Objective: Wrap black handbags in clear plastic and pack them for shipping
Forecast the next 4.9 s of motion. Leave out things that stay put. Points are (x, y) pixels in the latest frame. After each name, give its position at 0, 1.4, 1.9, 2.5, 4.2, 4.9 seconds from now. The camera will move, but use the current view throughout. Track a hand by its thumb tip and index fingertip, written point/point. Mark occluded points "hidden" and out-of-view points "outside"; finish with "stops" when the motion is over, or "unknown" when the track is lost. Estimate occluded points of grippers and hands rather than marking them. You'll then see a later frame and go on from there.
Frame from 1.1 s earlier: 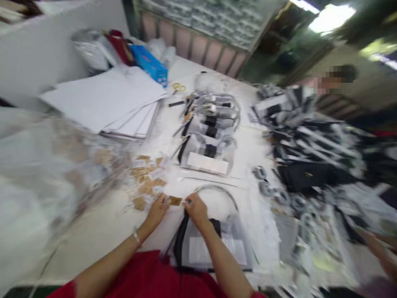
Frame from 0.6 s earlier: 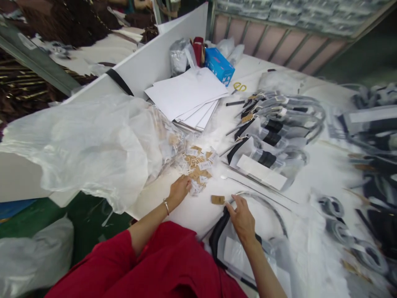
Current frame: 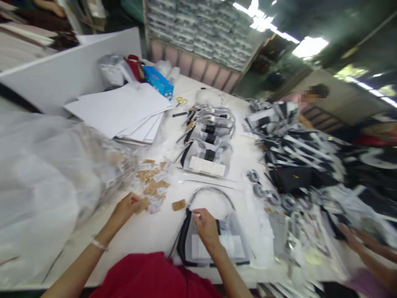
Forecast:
black handbag in translucent wrap: (214, 240) (214, 240) (214, 240) (215, 243) (219, 230) (219, 230)
coiled strap in plastic: (259, 190) (259, 190) (259, 190) (259, 190) (259, 190) (210, 200)
brown hang tag with white label: (143, 204) (200, 237) (200, 248) hidden hidden hidden
left hand: (146, 201)/(141, 201) (203, 232)/(204, 218) (205, 229)/(204, 215) (194, 252)/(199, 245) (195, 194)/(197, 186) (204, 188)/(204, 190)
right hand: (193, 215)/(192, 214) (213, 246)/(215, 226) (220, 259)/(216, 240) (219, 273)/(218, 277) (261, 189)/(264, 189) (212, 197)/(209, 189)

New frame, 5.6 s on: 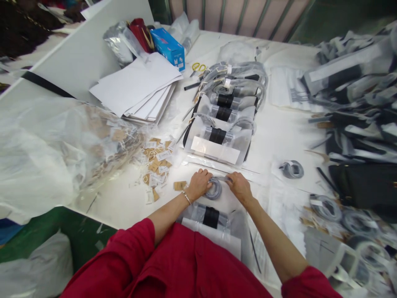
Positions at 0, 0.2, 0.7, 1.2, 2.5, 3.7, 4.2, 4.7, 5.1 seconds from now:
left hand: (212, 183)/(211, 179) (202, 169)/(203, 170) (191, 186)/(191, 186) (206, 179)/(208, 174) (202, 176)/(205, 173) stops
right hand: (227, 179)/(225, 176) (223, 182)/(223, 176) (212, 182)/(212, 176) (211, 179)/(210, 171) (291, 225)/(290, 226) (289, 232)/(288, 225) (265, 216)/(265, 209) (284, 217)/(295, 221) (275, 210)/(284, 212)

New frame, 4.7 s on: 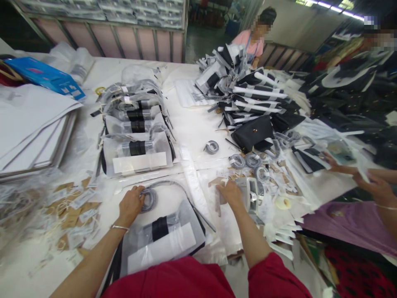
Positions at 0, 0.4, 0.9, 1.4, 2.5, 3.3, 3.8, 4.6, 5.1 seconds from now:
right hand: (219, 185)/(227, 184) (214, 185)/(221, 182) (215, 173)/(219, 174) (223, 192)/(226, 190) (232, 226)/(237, 225) (231, 182)/(230, 177) (234, 163)/(236, 161) (210, 171)/(214, 170) (223, 166)/(224, 161)

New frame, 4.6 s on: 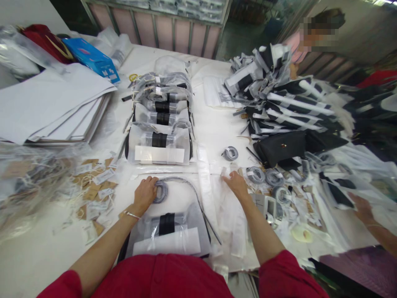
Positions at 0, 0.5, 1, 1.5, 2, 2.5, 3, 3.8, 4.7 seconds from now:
tan paper strip: hidden hidden hidden hidden hidden (237, 179) (215, 191) (173, 207) (177, 207)
right hand: (224, 178)/(229, 177) (240, 176)/(241, 171) (223, 178)/(224, 168) (248, 173)/(246, 166) (223, 172)/(221, 171) (235, 171)/(232, 172) (212, 196)/(213, 198) (180, 208)/(181, 211) (209, 190)/(210, 192)

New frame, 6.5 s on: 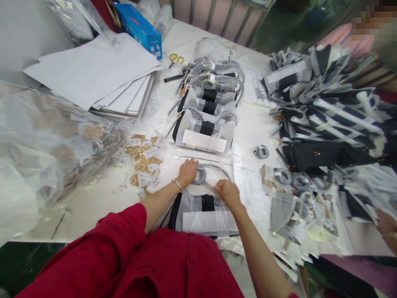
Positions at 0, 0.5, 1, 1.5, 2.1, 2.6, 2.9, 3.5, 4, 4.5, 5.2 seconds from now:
tan paper strip: (211, 188) (225, 182) (252, 187) (214, 180) (199, 185) (205, 184) (207, 182) (207, 181) (206, 184) (203, 180) (204, 172)
left hand: (194, 169)/(197, 167) (194, 169)/(197, 167) (194, 169)/(197, 167) (194, 170)/(196, 167) (197, 175)/(200, 172) (201, 172)/(204, 174) (204, 174)/(203, 170) (207, 171)/(201, 173) stops
right hand: (214, 187)/(217, 189) (231, 186)/(232, 189) (255, 187)/(252, 187) (216, 184)/(216, 189) (200, 176)/(198, 181) (207, 170)/(204, 174) (208, 172)/(208, 174) (210, 173)/(212, 176) (209, 196)/(204, 178) (207, 184)/(202, 182) (207, 177)/(204, 178)

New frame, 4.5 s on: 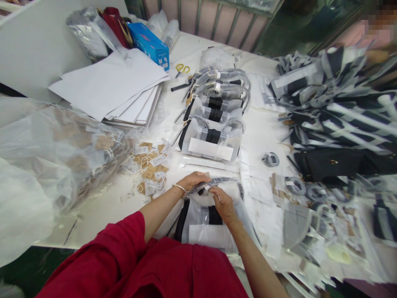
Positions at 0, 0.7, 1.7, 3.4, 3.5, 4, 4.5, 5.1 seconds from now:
coiled strap in plastic: (204, 188) (207, 188) (211, 187) (213, 190) (214, 190) (214, 189) (214, 191) (207, 197)
left hand: (213, 181)/(206, 182) (214, 181)/(207, 183) (213, 191)/(211, 182) (213, 186)/(211, 182) (213, 186)/(211, 182) (213, 186)/(211, 182) (217, 191)/(213, 187) (214, 194)/(211, 188)
right hand: (214, 194)/(208, 192) (214, 187)/(211, 188) (217, 189)/(214, 187) (329, 261)/(319, 256) (325, 259)/(317, 255) (322, 270)/(315, 269) (293, 267)/(294, 274) (215, 193)/(218, 199)

